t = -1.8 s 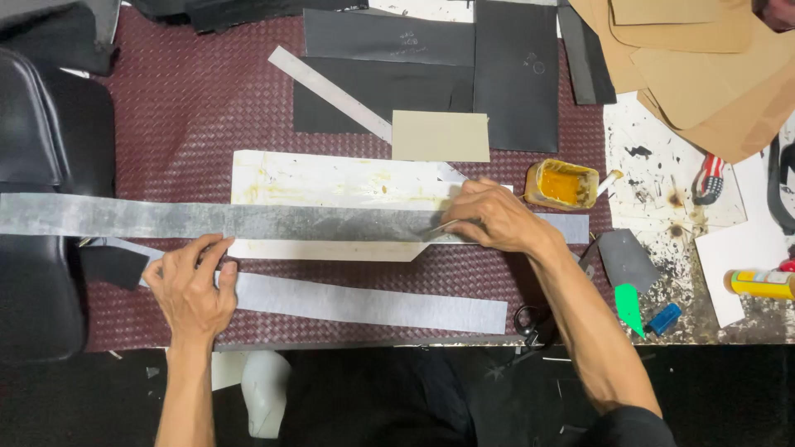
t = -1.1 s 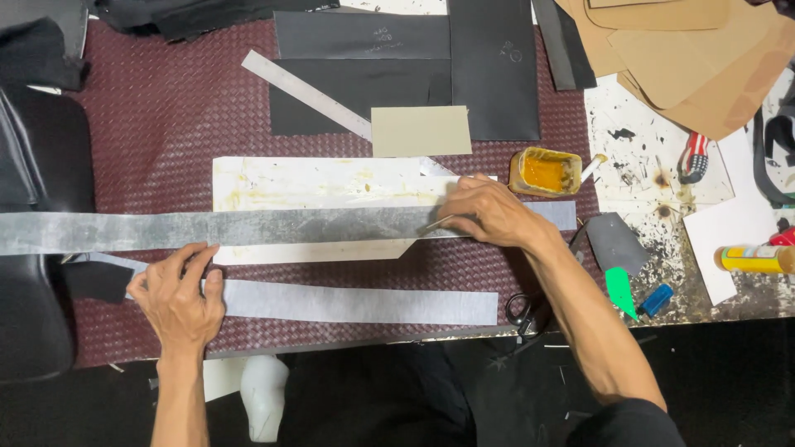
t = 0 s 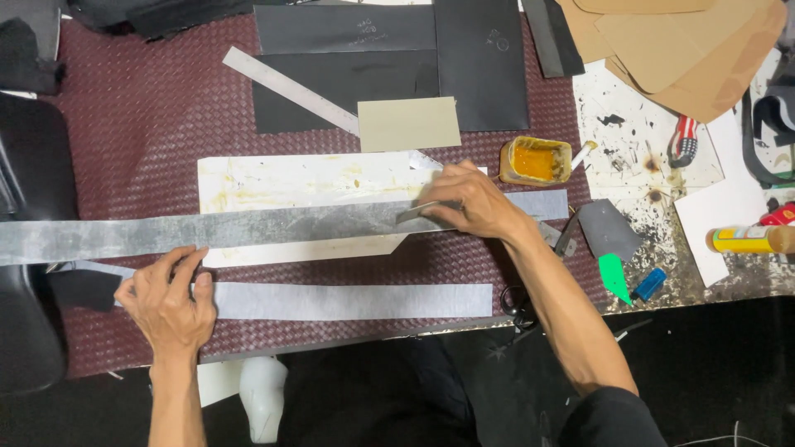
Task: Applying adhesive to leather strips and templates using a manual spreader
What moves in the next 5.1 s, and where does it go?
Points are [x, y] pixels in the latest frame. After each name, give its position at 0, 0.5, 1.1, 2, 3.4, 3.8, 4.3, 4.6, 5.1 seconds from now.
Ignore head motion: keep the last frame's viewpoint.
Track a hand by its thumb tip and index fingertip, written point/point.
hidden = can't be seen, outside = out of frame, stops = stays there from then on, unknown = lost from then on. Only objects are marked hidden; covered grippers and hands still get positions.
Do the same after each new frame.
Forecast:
small grey-beige spreader card: [419, 212] [441, 223] [433, 213] [437, 223] [419, 217] [414, 215] [393, 218] [404, 212] [567, 174]
right hand: [422, 218]/[414, 209] [451, 211]/[430, 218] [446, 212]/[436, 209] [455, 214]/[437, 217] [422, 216]/[424, 215] [418, 213]/[423, 212] [398, 219]/[404, 220] [409, 210]/[417, 212] [571, 175]/[567, 181]

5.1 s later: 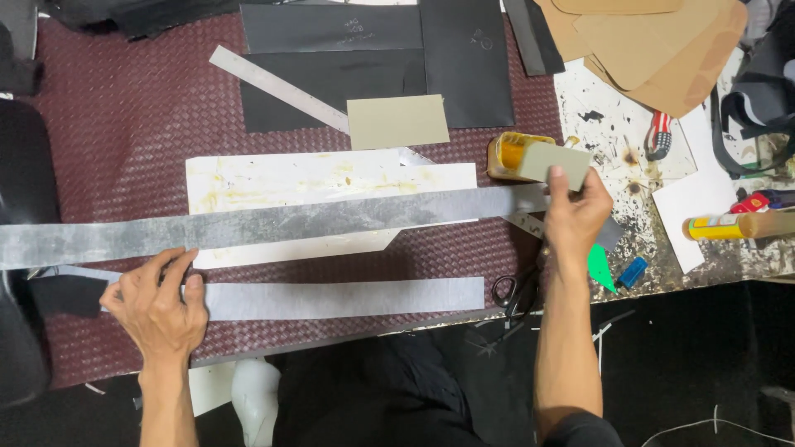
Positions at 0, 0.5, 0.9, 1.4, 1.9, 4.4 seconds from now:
small grey-beige spreader card: [554, 165] [493, 211] [486, 215] [487, 220] [483, 220] [544, 149]
left hand: [195, 270]/[193, 252] [179, 271]/[179, 248] [190, 267]/[176, 236] [172, 252]/[164, 228] [130, 247]/[117, 227] unknown
right hand: [558, 166]/[555, 172] [501, 217]/[495, 206] [493, 219]/[489, 213] [492, 224]/[490, 223] [489, 226]/[487, 216] [546, 152]/[551, 147]

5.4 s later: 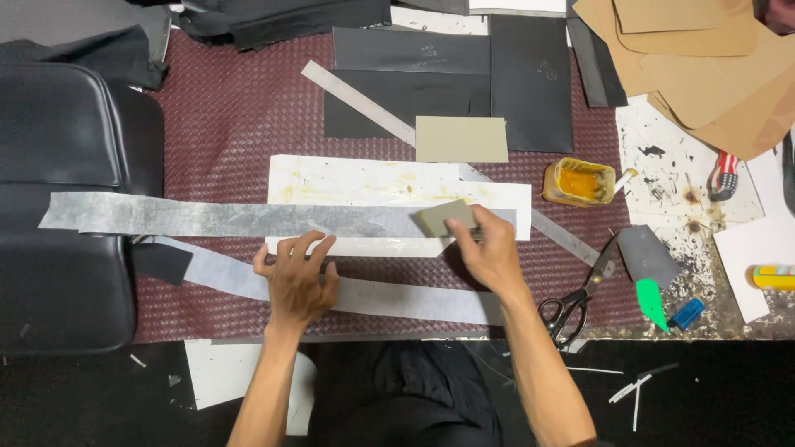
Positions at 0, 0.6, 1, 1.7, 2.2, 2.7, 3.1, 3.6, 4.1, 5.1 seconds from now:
small grey-beige spreader card: [445, 219] [410, 211] [397, 213] [418, 213] [382, 218] [471, 218] [607, 175] [615, 172] [610, 220] [453, 217]
right hand: [448, 224]/[449, 221] [412, 217]/[416, 213] [401, 219]/[406, 216] [419, 220]/[424, 221] [384, 222]/[387, 227] [470, 224]/[477, 228] [602, 178]/[617, 180] [611, 177]/[618, 176] [608, 216]/[614, 216] [454, 223]/[459, 225]

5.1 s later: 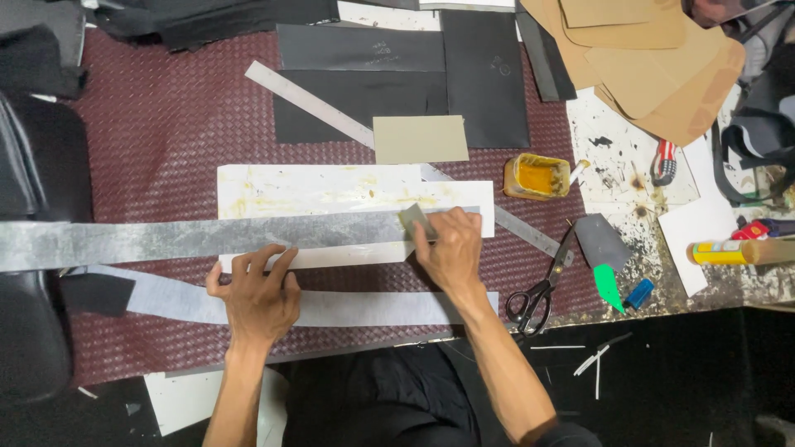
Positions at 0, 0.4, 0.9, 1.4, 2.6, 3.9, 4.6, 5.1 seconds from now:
small grey-beige spreader card: [416, 222] [416, 224] [438, 230] [442, 224] [413, 222] [483, 221] [483, 218] [517, 211]
right hand: [418, 228]/[423, 229] [418, 229]/[422, 231] [444, 233]/[445, 234] [447, 231]/[452, 235] [419, 229]/[423, 230] [482, 221]/[487, 226] [487, 216]/[488, 215] [520, 212]/[520, 211]

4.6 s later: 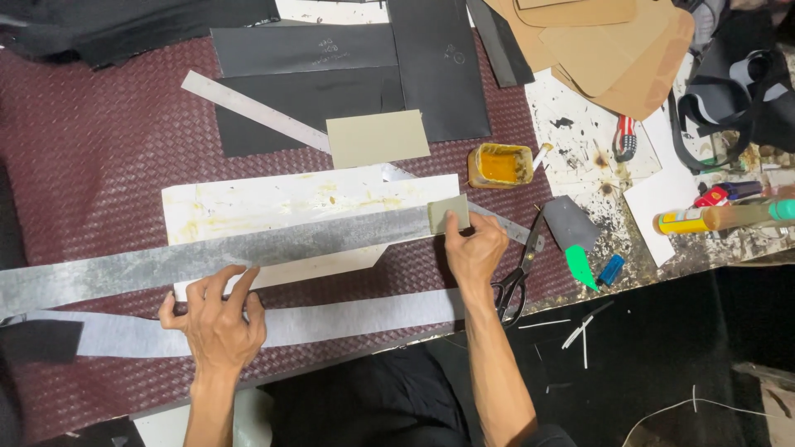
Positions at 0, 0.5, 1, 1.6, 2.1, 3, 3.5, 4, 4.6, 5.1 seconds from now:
small grey-beige spreader card: [448, 215] [481, 205] [428, 215] [361, 232] [357, 232] [419, 217] [412, 213] [511, 164] [518, 154] [546, 192]
right hand: [452, 213]/[454, 210] [483, 206]/[484, 204] [432, 217]/[426, 217] [360, 237]/[363, 239] [362, 242]/[361, 243] [425, 224]/[424, 228] [419, 214]/[414, 224] [512, 175]/[513, 173] [524, 162]/[528, 162] [551, 196]/[555, 193]

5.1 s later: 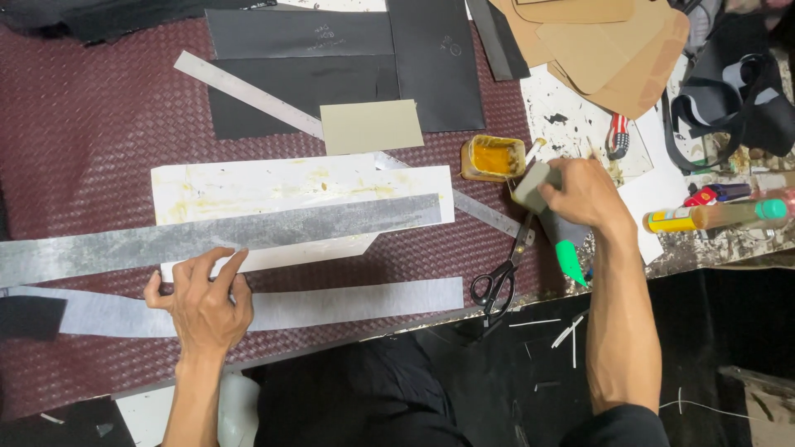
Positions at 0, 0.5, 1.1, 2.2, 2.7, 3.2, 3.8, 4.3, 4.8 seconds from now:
small grey-beige spreader card: [535, 186] [394, 210] [390, 212] [506, 153] [522, 146] [535, 204] [420, 210] [407, 206] [474, 201]
right hand: [539, 190]/[544, 187] [399, 213]/[398, 215] [390, 214]/[396, 221] [508, 163]/[511, 156] [526, 154]/[528, 153] [539, 202]/[541, 205] [425, 209]/[416, 207] [412, 219]/[400, 213] [471, 199]/[473, 203]

